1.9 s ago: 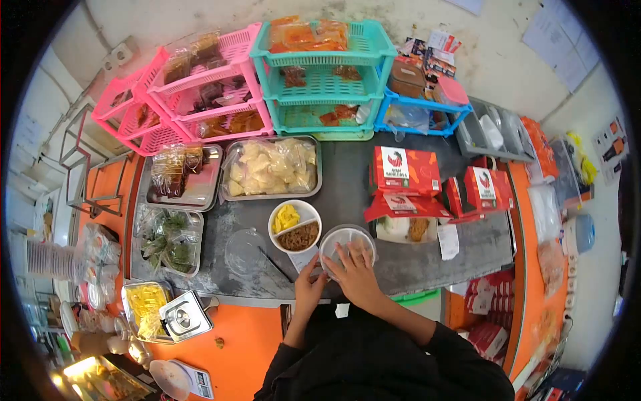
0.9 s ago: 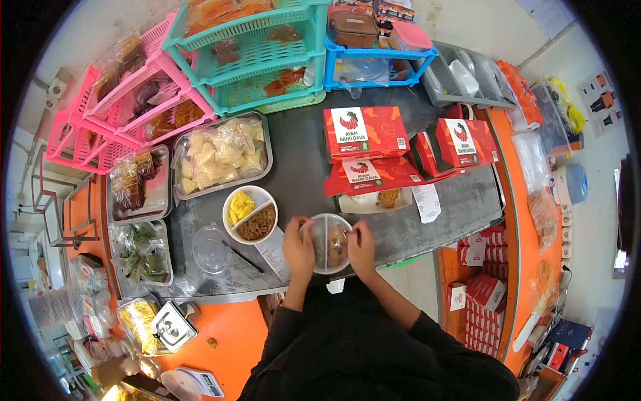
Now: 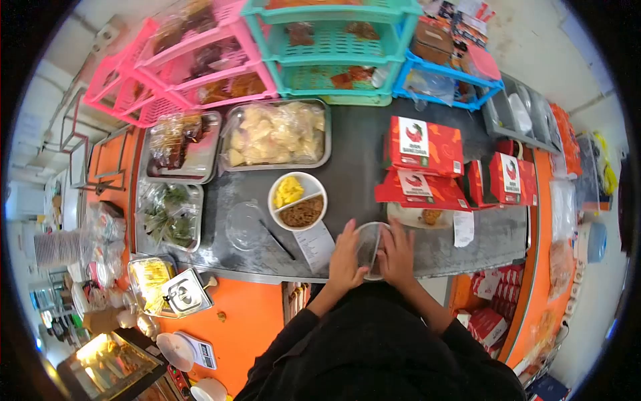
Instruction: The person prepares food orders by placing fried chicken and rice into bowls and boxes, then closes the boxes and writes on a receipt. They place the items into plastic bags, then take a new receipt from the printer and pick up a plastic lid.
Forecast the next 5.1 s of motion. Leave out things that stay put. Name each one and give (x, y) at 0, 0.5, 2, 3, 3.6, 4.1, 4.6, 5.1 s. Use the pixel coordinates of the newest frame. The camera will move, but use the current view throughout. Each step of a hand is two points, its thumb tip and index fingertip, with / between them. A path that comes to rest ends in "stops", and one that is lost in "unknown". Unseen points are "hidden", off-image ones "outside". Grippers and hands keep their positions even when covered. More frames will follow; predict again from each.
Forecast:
white bowl of egg and shredded meat: (297, 202) (297, 202) (304, 203) (379, 247) (368, 251) (371, 246) (374, 240) (372, 259)
clear round plastic lid: (246, 226) (235, 227) (304, 202) (379, 247) (370, 250) (372, 245) (375, 239) (372, 259)
short white receipt: (316, 246) (316, 246) (316, 246) (315, 234) (402, 262) (407, 257) (413, 252) (380, 266)
left hand: (371, 265)/(355, 228) (235, 243)/(223, 243) (269, 185)/(275, 185) (311, 236)/(294, 209) (393, 267)/(389, 249) unknown
right hand: (379, 249)/(384, 227) (232, 210)/(234, 197) (321, 161)/(322, 183) (409, 249)/(411, 243) (528, 190)/(526, 186) unknown

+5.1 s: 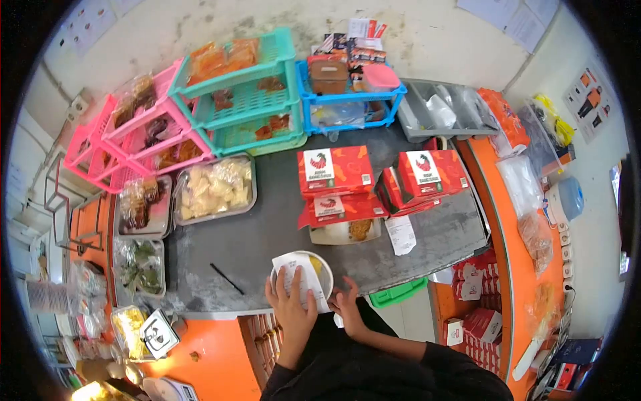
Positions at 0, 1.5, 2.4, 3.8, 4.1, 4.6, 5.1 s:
lidded bowl of chicken and greens: hidden hidden hidden (369, 282) (451, 227) (454, 221) (454, 221)
white bowl of egg and shredded meat: (309, 278) (309, 278) (309, 278) (397, 289) (474, 228) (477, 214) (477, 214)
clear round plastic lid: (309, 278) (309, 278) (309, 278) (397, 289) (475, 228) (479, 213) (479, 213)
short white receipt: (299, 281) (300, 280) (302, 282) (400, 290) (474, 230) (481, 212) (481, 212)
left hand: (306, 291)/(296, 270) (314, 294)/(300, 267) (314, 298)/(284, 267) (386, 302)/(365, 271) (466, 235)/(449, 219) (408, 240)/(404, 222) (413, 255)/(411, 237)
right hand: (341, 290)/(345, 278) (299, 250)/(306, 247) (317, 256)/(329, 263) (413, 288)/(408, 279) (486, 227)/(477, 226) (428, 237)/(421, 232) (413, 205)/(407, 200)

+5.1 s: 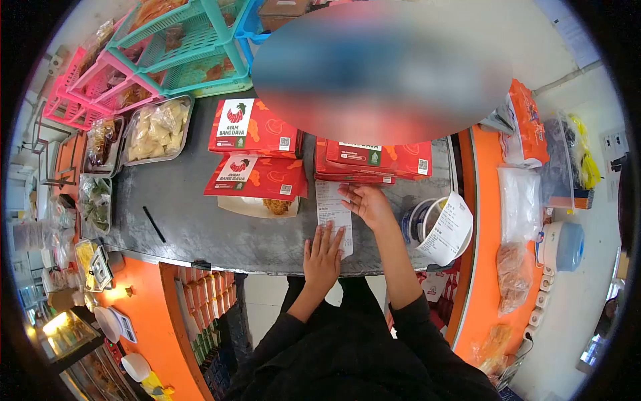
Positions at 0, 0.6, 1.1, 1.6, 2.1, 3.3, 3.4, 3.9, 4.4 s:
lidded bowl of chicken and greens: (413, 223) (413, 223) (413, 223) (413, 223) (427, 219) (417, 210) stops
white bowl of egg and shredded meat: (443, 228) (443, 228) (431, 221) (401, 206) (414, 208) (445, 213) stops
clear round plastic lid: (445, 228) (445, 228) (432, 221) (400, 204) (414, 207) (447, 213) stops
short white receipt: (447, 230) (447, 230) (435, 220) (397, 202) (416, 210) (451, 220) stops
clear plastic bag: (520, 205) (520, 205) (520, 205) (513, 205) (523, 206) (444, 322) (466, 311) (474, 352) (473, 340)
left hand: (340, 249)/(342, 227) (332, 259)/(335, 241) (419, 245)/(416, 227) (399, 265)/(391, 251) (425, 249)/(422, 237) (346, 327)/(372, 336) (398, 311)/(424, 301) (452, 347)/(479, 303) (445, 349)/(441, 345)
right hand: (356, 189)/(351, 179) (346, 228)/(345, 207) (464, 299)/(464, 292) (527, 216)/(524, 216) (550, 203)/(547, 200) (487, 337)/(482, 322) (484, 335)/(480, 320) (485, 359)/(484, 345) (492, 355)/(491, 342)

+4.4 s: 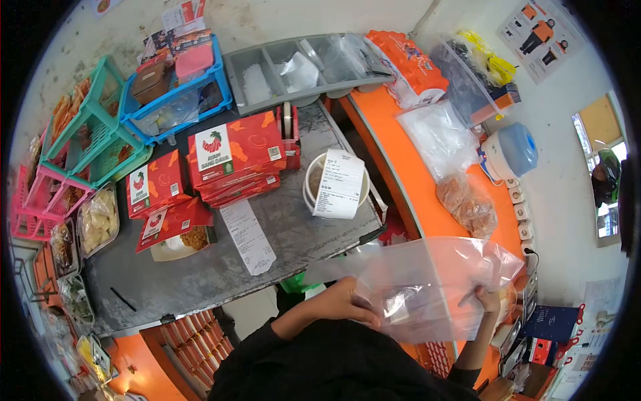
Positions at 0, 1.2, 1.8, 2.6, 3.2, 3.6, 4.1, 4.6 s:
clear plastic bag: (426, 288) (294, 286) (340, 319) outside outside outside outside outside
left hand: (380, 310)/(380, 308) (322, 312)/(316, 293) (275, 310)/(279, 310) outside outside outside outside unknown
right hand: (476, 292)/(469, 279) (318, 303)/(315, 304) (408, 312)/(426, 311) outside outside outside outside outside

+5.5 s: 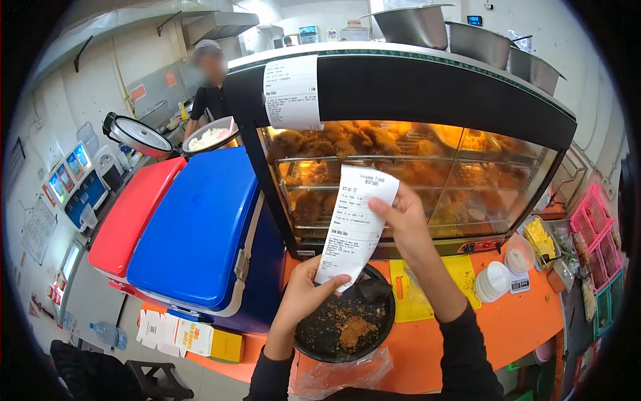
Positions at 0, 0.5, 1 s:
curled white order ticket: (356, 227) (358, 89) (342, 92)
left hand: (349, 275)/(347, 262) (358, 129)/(360, 128) (352, 239)/(348, 218)
right hand: (370, 201)/(368, 184) (361, 62)/(358, 44) (352, 73)/(352, 64)

